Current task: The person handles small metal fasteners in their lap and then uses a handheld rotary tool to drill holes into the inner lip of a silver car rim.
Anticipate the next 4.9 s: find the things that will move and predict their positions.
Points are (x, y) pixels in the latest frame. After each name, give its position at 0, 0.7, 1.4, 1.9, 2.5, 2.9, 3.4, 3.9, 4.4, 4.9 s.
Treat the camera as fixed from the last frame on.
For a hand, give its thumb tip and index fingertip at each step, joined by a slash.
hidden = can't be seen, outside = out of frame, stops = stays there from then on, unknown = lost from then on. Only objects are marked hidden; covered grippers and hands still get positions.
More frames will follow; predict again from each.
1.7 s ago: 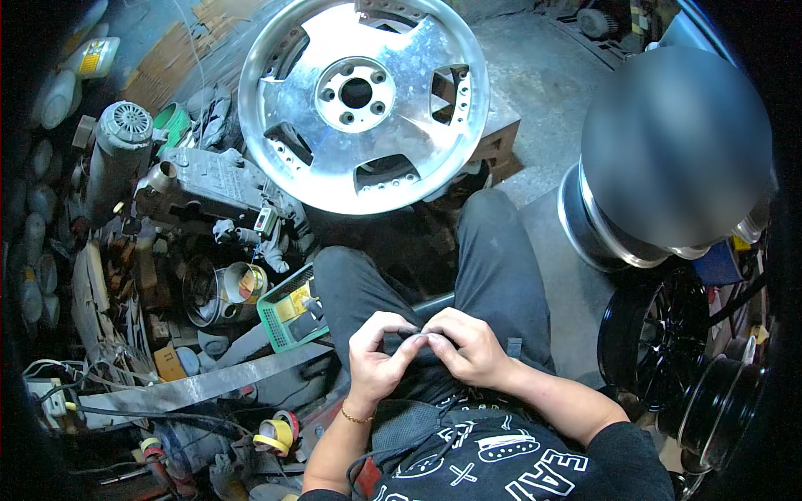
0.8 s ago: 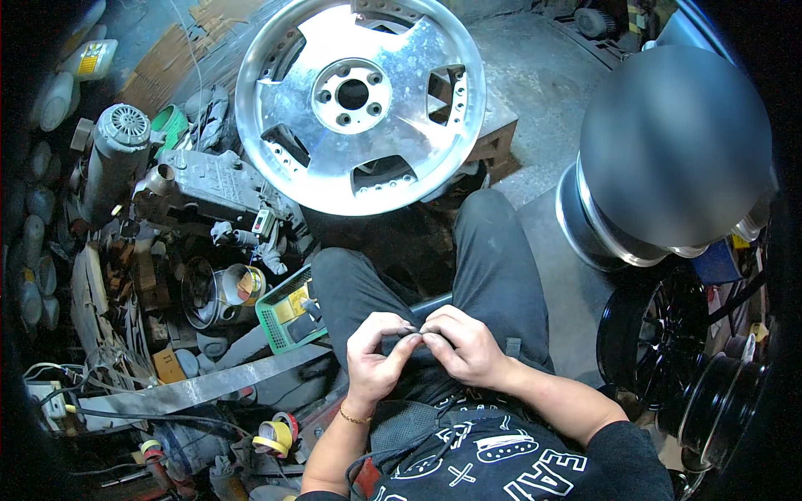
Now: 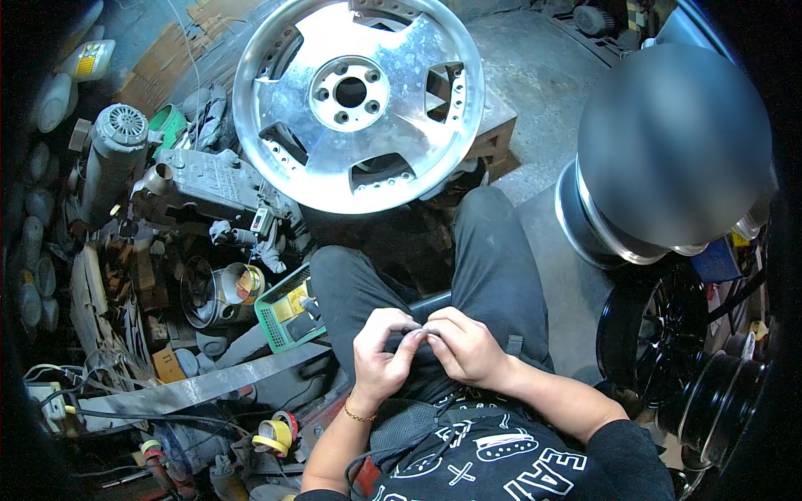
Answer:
left hand: (419, 330)/(412, 326) (422, 329)/(414, 326) (420, 329)/(417, 323) (420, 326)/(420, 321) (425, 324)/(428, 322) (427, 322)/(428, 319) (425, 315)/(423, 316) (424, 316)/(423, 313) (426, 319)/(423, 319) (338, 360)/(343, 354)

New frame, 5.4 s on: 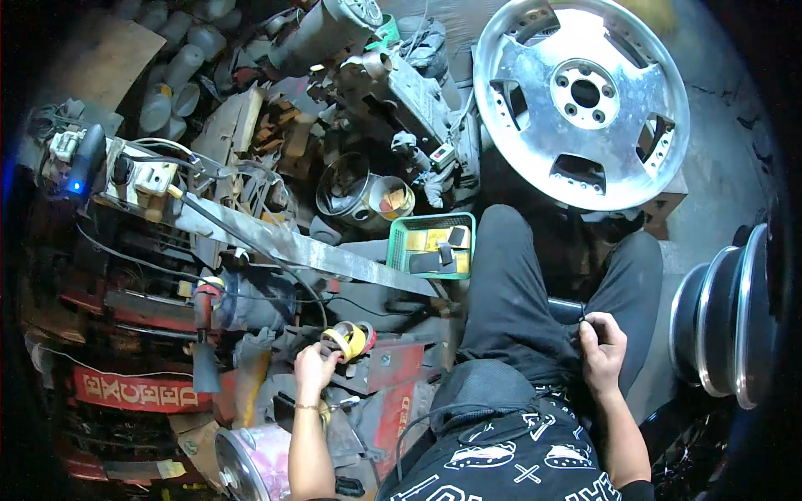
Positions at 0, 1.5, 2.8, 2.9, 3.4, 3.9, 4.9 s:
yellow masking tape roll with red core: (338, 342) (584, 323) (578, 327) (583, 324) (579, 327) (581, 329) (583, 320)
small sanding bit with metal shank: (583, 316) (609, 290) (601, 294) (606, 287) (600, 291) (599, 290) (604, 277)
left hand: (338, 354)/(325, 353) (576, 339)/(579, 310) (568, 320)/(570, 317) (575, 330)/(577, 324) (571, 322)/(571, 317) (565, 330)/(573, 319) (570, 338)/(577, 333)
right hand: (584, 324)/(583, 324) (610, 304)/(606, 300) (603, 305)/(600, 300) (606, 301)/(603, 296) (602, 306)/(602, 300) (602, 304)/(603, 299) (604, 290)/(599, 287)

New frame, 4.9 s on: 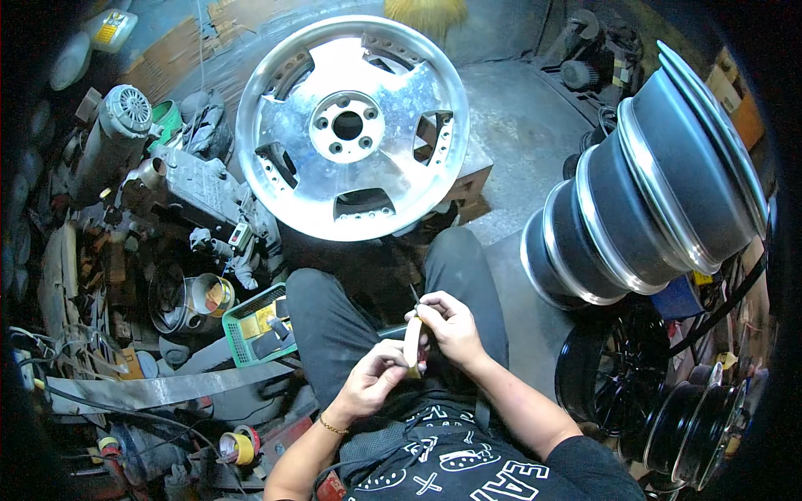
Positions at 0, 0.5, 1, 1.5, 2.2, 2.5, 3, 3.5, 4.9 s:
yellow masking tape roll with red core: (414, 344) (389, 328) (396, 322) (399, 327) (398, 332) stops
small sanding bit with metal shank: (415, 297) (409, 322) (398, 328) (399, 336) (394, 331) (394, 330) (395, 333) (399, 335) (402, 333)
left hand: (405, 370)/(408, 364) (398, 340)/(370, 303) (401, 339)/(393, 318) (395, 344)/(394, 339) (390, 337)/(390, 335) (393, 337)/(388, 334) (394, 338)/(391, 335) (397, 337)/(393, 330) (401, 339)/(395, 335)
right hand: (420, 309)/(416, 307) (413, 329)/(414, 321) (410, 336)/(407, 328) (408, 344)/(407, 336) (405, 339)/(403, 332) (405, 339)/(404, 331) (407, 345)/(403, 336) (408, 342)/(403, 335) (415, 347)/(416, 335)

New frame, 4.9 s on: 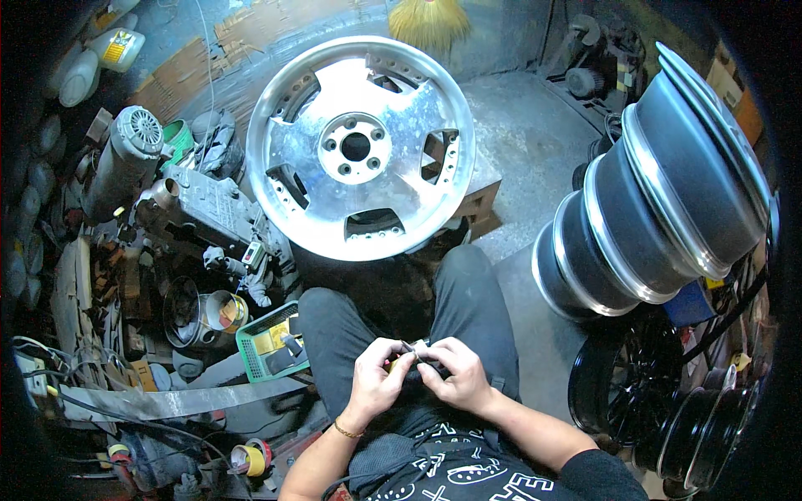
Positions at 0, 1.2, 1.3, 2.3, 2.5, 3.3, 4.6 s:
yellow masking tape roll with red core: (407, 354) (426, 343) (427, 343) (431, 339) (434, 339) (435, 351) (426, 346)
small sanding bit with metal shank: (411, 351) (441, 338) (442, 337) (446, 336) (452, 334) (445, 343) (443, 337)
left hand: (411, 357)/(405, 353) (445, 358)/(432, 351) (445, 358)/(433, 351) (447, 351)/(447, 341) (444, 353)/(446, 342) (440, 356)/(440, 344) (444, 364)/(439, 351)
right hand: (424, 365)/(425, 353) (440, 342)/(446, 340) (441, 341)/(447, 338) (442, 339)/(449, 337) (446, 336)/(452, 334) (446, 339)/(450, 334) (442, 342)/(450, 335)

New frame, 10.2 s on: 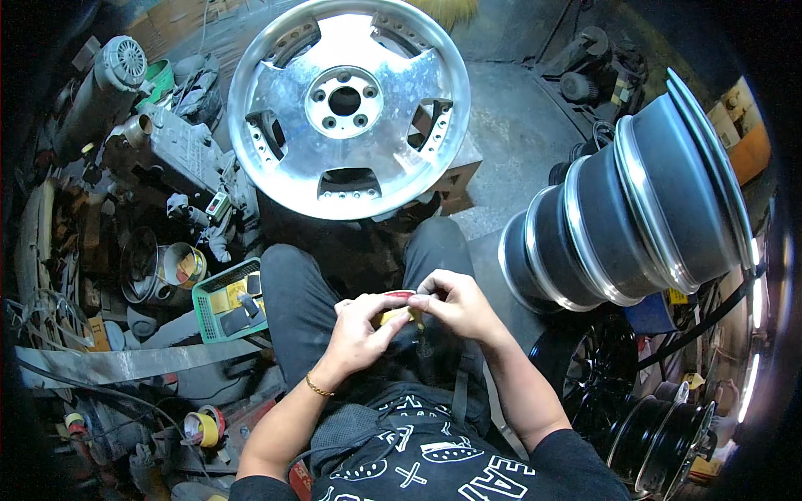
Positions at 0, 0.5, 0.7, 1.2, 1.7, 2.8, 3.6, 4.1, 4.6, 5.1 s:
yellow masking tape roll with red core: (395, 308) (397, 311) (396, 311) (401, 313) (401, 319) (396, 311) (400, 325) (289, 329) (184, 431) (200, 431)
small sanding bit with metal shank: (414, 308) (414, 308) (414, 309) (421, 306) (415, 312) (415, 307) (418, 314) (425, 314) (417, 312) (380, 338)
black handheld rotary tool: (425, 354) (424, 356) (424, 355) (426, 354) (426, 356) (424, 353) (426, 352) (432, 355) (422, 349) (409, 361)
left hand: (408, 322)/(404, 311) (407, 321)/(404, 315) (406, 322)/(404, 313) (412, 324)/(411, 315) (413, 329)/(414, 320) (411, 335)/(406, 322) (414, 316)/(409, 318) (299, 333)/(295, 331) (197, 427)/(187, 421) (291, 384)/(285, 376)
right hand: (413, 302)/(419, 299) (413, 306)/(419, 305) (413, 309)/(418, 305) (414, 309)/(423, 307) (417, 313)/(417, 310) (412, 315)/(414, 311) (420, 312)/(423, 311) (426, 321)/(421, 317) (414, 324)/(408, 319) (395, 372)/(394, 353)

